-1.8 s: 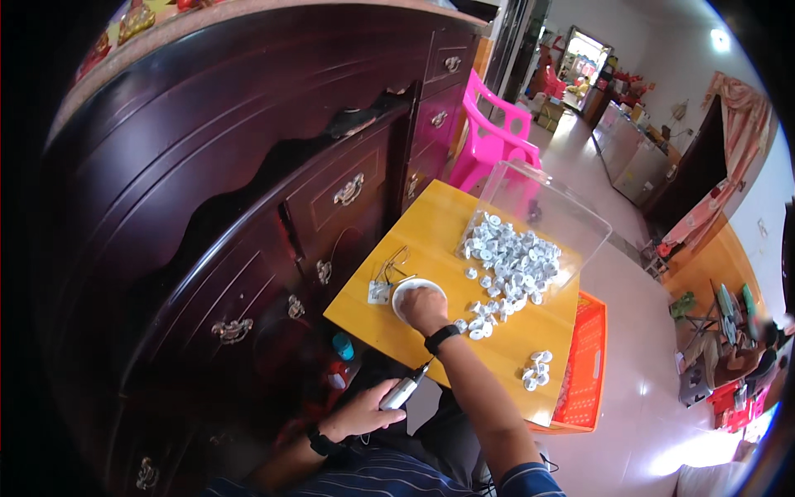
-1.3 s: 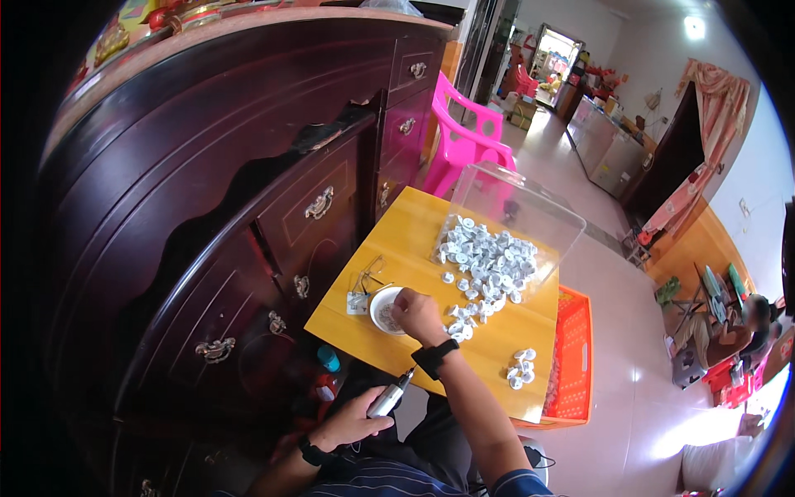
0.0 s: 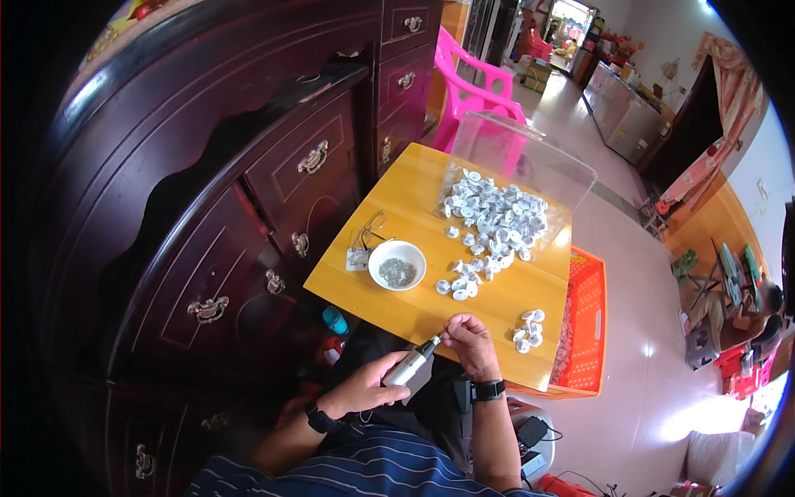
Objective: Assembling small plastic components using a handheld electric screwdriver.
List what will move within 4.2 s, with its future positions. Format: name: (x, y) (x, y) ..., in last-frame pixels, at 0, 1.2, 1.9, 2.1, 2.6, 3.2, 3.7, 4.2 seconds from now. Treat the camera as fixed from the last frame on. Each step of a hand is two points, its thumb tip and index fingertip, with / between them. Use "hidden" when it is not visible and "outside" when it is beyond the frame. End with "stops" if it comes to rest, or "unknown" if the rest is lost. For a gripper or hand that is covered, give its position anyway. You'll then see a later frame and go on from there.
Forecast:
round white plastic component: (460, 294) (461, 286) (467, 315) (466, 319) (461, 321) (456, 323) stops
tiny metal screw: (443, 333) (430, 315) (447, 320) (447, 320) (452, 323) hidden hidden hidden
left hand: (407, 395)/(414, 362) (401, 381)/(399, 343) (410, 385)/(413, 347) stops
right hand: (452, 325)/(452, 322) (461, 298)/(458, 291) (467, 314)/(466, 304) (465, 318)/(465, 311) (460, 321)/(458, 312) (452, 324)/(453, 317) (451, 325)/(452, 318) (448, 329)/(449, 322)

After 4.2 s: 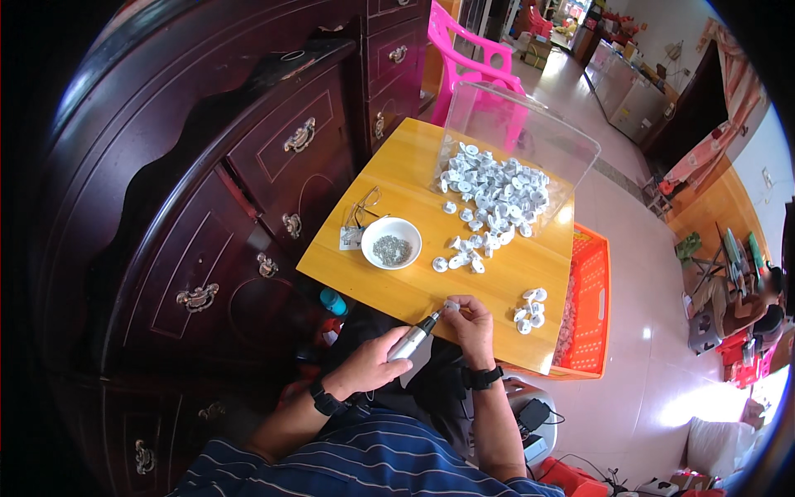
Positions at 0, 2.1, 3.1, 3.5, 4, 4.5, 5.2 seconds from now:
silver electric screwdriver: (411, 339) (386, 340) (402, 344) (404, 343) (403, 343) (402, 343) (395, 332)
tiny metal screw: hidden hidden (436, 309) (438, 309) (438, 308) (438, 310) (430, 288)
left hand: (409, 365)/(412, 334) (387, 368)/(389, 334) (402, 374)/(404, 335) (403, 373)/(407, 335) (399, 370)/(401, 328) (395, 367)/(409, 338) (394, 360)/(403, 326)
right hand: (446, 308)/(447, 301) (392, 238)/(396, 236) (444, 295)/(443, 292) (447, 300)/(445, 295) (444, 301)/(441, 297) (444, 302)/(442, 297) (457, 274)/(461, 261)

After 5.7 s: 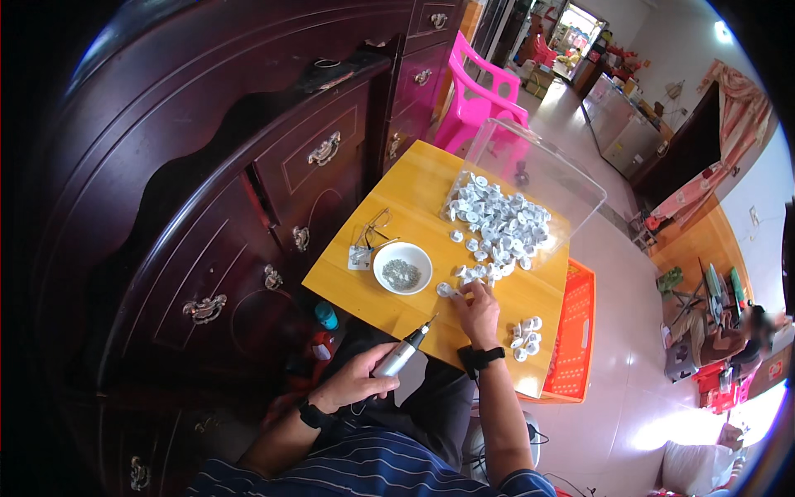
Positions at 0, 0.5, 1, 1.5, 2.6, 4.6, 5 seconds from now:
round white plastic component: (465, 291) (465, 314) (454, 319) (453, 320) (452, 321) hidden (510, 334)
left hand: (398, 383)/(405, 349) (407, 387)/(414, 353) (413, 385)/(413, 351) (415, 383)/(414, 350) (415, 382)/(414, 351) (408, 388)/(415, 358) (402, 391)/(406, 358)
right hand: (457, 297)/(464, 290) (460, 315)/(463, 303) (452, 323)/(452, 314) (449, 320)/(452, 316) (448, 323)/(451, 317) (504, 313)/(510, 303) (395, 268)/(400, 267)

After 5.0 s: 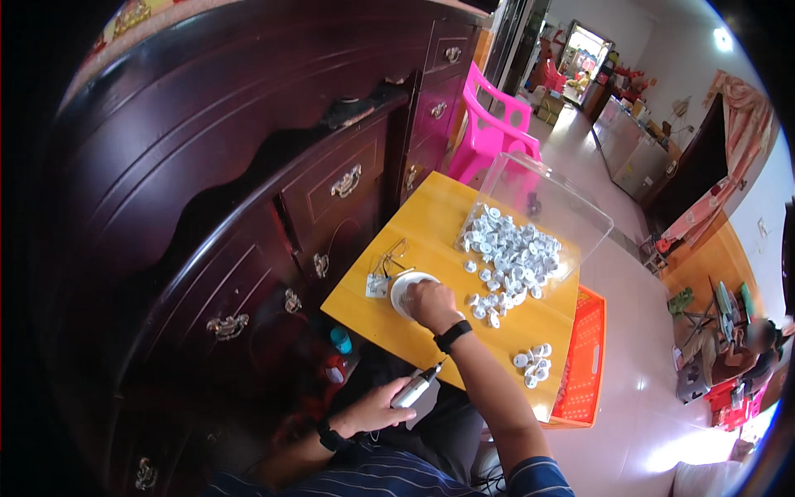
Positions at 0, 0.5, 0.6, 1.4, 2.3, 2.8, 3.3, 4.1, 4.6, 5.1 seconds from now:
round white plastic component: (455, 317) (455, 317) (455, 317) (455, 317) (455, 317) (456, 317) (467, 323) (455, 343) stops
tiny metal screw: hidden hidden hidden (455, 353) (450, 352) (439, 339) (442, 337) (451, 348) hidden hidden
left hand: (413, 414)/(418, 383) (410, 410)/(413, 381) (409, 412)/(414, 382) (423, 413)/(426, 380) (419, 408)/(425, 374) (410, 402)/(410, 367) (412, 400)/(410, 365) (421, 405)/(421, 370) stops
right hand: (409, 297)/(414, 295) (406, 292)/(413, 292) (414, 289)/(417, 288) (463, 345)/(463, 341) (458, 344)/(456, 339) (456, 322)/(463, 308) (474, 319)/(468, 314) (452, 340)/(452, 331) stops

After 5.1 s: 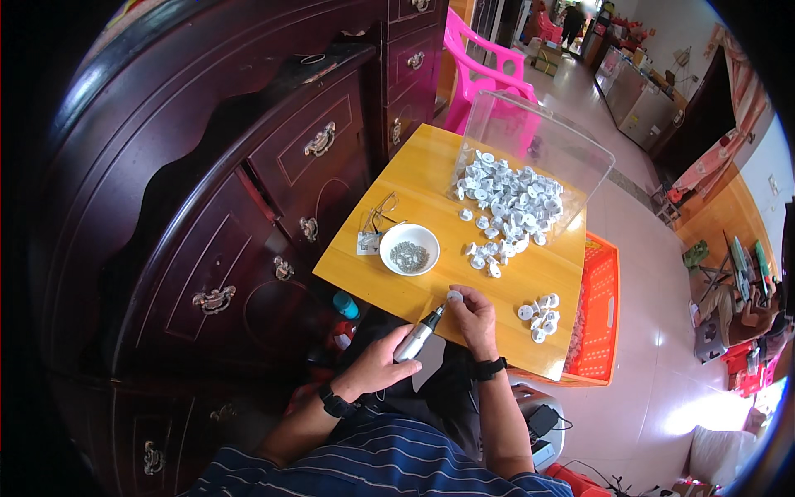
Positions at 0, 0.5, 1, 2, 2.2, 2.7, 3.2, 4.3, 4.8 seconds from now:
silver electric screwdriver: (417, 338) (417, 338) (415, 338) (419, 338) (419, 340) (420, 342) (408, 344) (398, 342) (397, 342)
round white plastic component: (455, 297) (454, 298) (452, 300) (468, 302) (495, 306) hidden hidden hidden hidden
left hand: (419, 365)/(417, 330) (419, 365)/(417, 330) (416, 361)/(418, 331) (422, 365)/(422, 333) (421, 367)/(421, 335) (421, 368)/(422, 336) (411, 371)/(412, 336) (400, 370)/(401, 336) (400, 369)/(401, 337)
right hand: (451, 297)/(451, 289) (450, 299)/(450, 291) (448, 302)/(449, 294) (465, 300)/(464, 293) (495, 307)/(495, 302) (533, 303)/(537, 290) (406, 258)/(409, 251) (398, 251)/(405, 247) (396, 248)/(407, 246)

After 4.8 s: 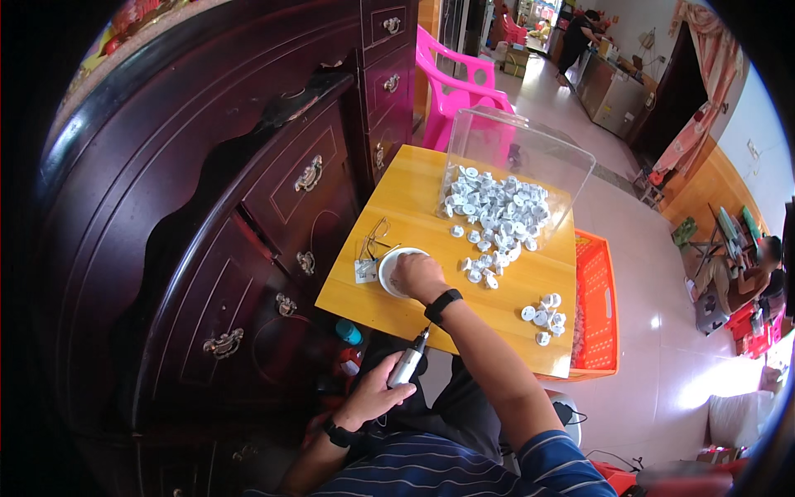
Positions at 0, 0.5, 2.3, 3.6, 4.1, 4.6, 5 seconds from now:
silver electric screwdriver: (407, 363) (414, 360) (422, 366) (425, 371) (427, 362) stops
left hand: (414, 388)/(410, 357) (420, 387)/(417, 354) (425, 388)/(424, 351) (424, 394)/(432, 365) (428, 385)/(435, 355) stops
right hand: (393, 271)/(403, 268) (453, 286)/(457, 289) (453, 319)/(455, 317) (455, 326)/(455, 322) (456, 320)/(451, 306) (483, 295)/(479, 292) (463, 307)/(454, 309)

